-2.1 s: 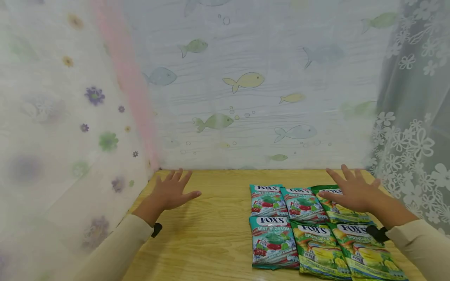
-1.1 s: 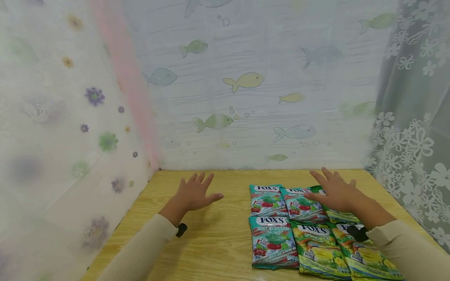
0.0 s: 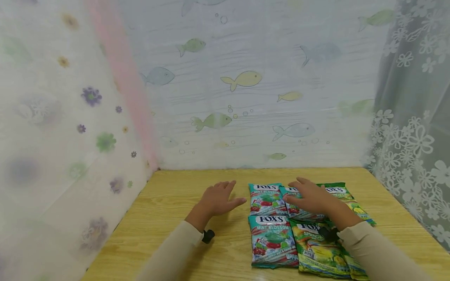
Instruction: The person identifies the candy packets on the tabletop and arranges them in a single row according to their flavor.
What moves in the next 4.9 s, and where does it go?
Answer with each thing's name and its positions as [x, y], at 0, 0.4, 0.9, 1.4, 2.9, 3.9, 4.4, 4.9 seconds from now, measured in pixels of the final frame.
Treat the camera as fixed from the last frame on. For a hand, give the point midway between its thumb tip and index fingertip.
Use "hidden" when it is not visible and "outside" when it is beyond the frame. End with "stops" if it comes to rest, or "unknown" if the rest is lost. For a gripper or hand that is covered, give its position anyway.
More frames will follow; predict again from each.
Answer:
teal Fox's Mint Blossom candy packet: [267, 200] [267, 200] [267, 200] [267, 200] [261, 201] [259, 196] [258, 191] [251, 183]
left hand: [238, 190] [242, 195] [248, 201] [252, 204] [247, 206] [249, 198] [248, 192] [238, 184]
right hand: [283, 192] [282, 198] [278, 203] [276, 207] [268, 209] [268, 198] [270, 191] [265, 180]

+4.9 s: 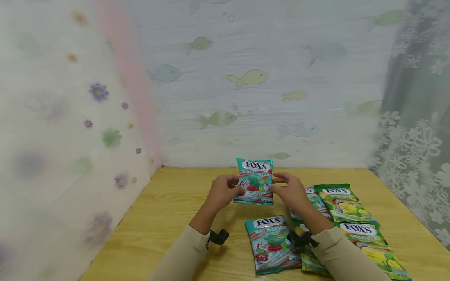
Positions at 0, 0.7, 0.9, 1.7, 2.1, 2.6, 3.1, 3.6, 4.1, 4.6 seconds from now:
teal Fox's Mint Blossom candy packet: [255, 182] [242, 179] [238, 177] [217, 171] [208, 172] [202, 177] [199, 185] [195, 190] [190, 190] [187, 191]
left hand: [241, 183] [230, 180] [226, 179] [204, 173] [195, 174] [188, 179] [185, 187] [181, 191] [174, 190] [171, 189]
right hand: [269, 179] [255, 177] [251, 175] [229, 173] [220, 175] [211, 181] [208, 189] [205, 193] [198, 195] [191, 196]

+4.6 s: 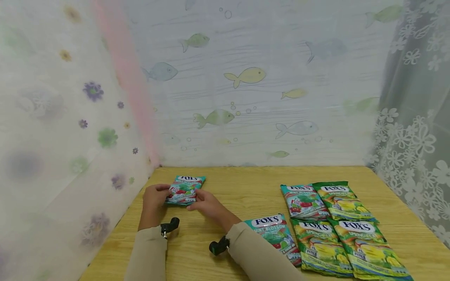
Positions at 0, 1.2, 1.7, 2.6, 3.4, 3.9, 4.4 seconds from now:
left hand: [169, 189] [169, 192] [169, 193] [169, 187] [193, 177] [214, 178] [242, 185]
right hand: [189, 195] [190, 198] [192, 199] [199, 194] [226, 189] [258, 184] [281, 183]

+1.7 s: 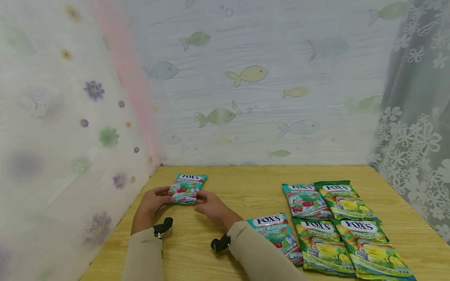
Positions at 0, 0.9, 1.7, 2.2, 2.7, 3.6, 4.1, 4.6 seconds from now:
left hand: [171, 193] [170, 187] [194, 176] [215, 177] [244, 185] [275, 196] [280, 201] [284, 204]
right hand: [193, 198] [201, 193] [227, 188] [260, 183] [283, 183] [307, 190] [309, 194] [308, 195]

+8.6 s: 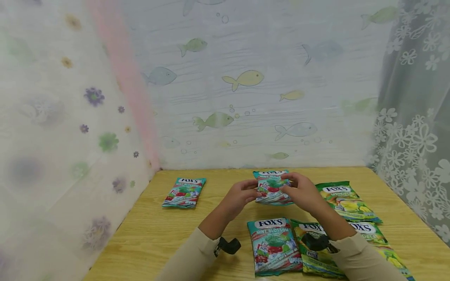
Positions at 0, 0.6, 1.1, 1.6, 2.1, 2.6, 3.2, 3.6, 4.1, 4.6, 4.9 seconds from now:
teal Fox's Mint Blossom candy packet: [273, 187] [260, 182] [251, 179] [239, 179] [230, 179] [221, 183] [216, 190] [214, 192] stops
left hand: [257, 185] [243, 178] [232, 173] [223, 172] [215, 171] [209, 173] [205, 179] [202, 183] [201, 191] stops
right hand: [278, 182] [267, 177] [258, 175] [246, 175] [237, 176] [227, 180] [221, 187] [219, 188] [219, 191] stops

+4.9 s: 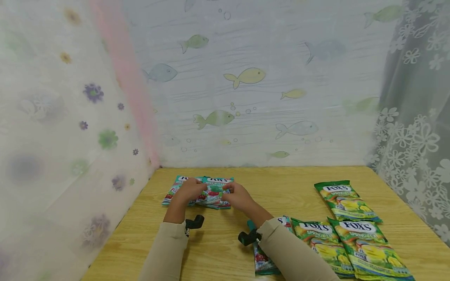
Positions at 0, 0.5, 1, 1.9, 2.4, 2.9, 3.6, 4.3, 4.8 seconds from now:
teal Fox's Mint Blossom candy packet: [266, 251] [266, 251] [266, 251] [266, 251] [266, 251] [266, 251] [266, 251] [292, 258] [294, 257]
left hand: [201, 189] [205, 190] [204, 189] [206, 189] [214, 192] [231, 204] [253, 216] [260, 230] [259, 231]
right hand: [219, 193] [220, 194] [222, 194] [226, 193] [240, 193] [249, 204] [260, 213] [271, 222] [271, 228]

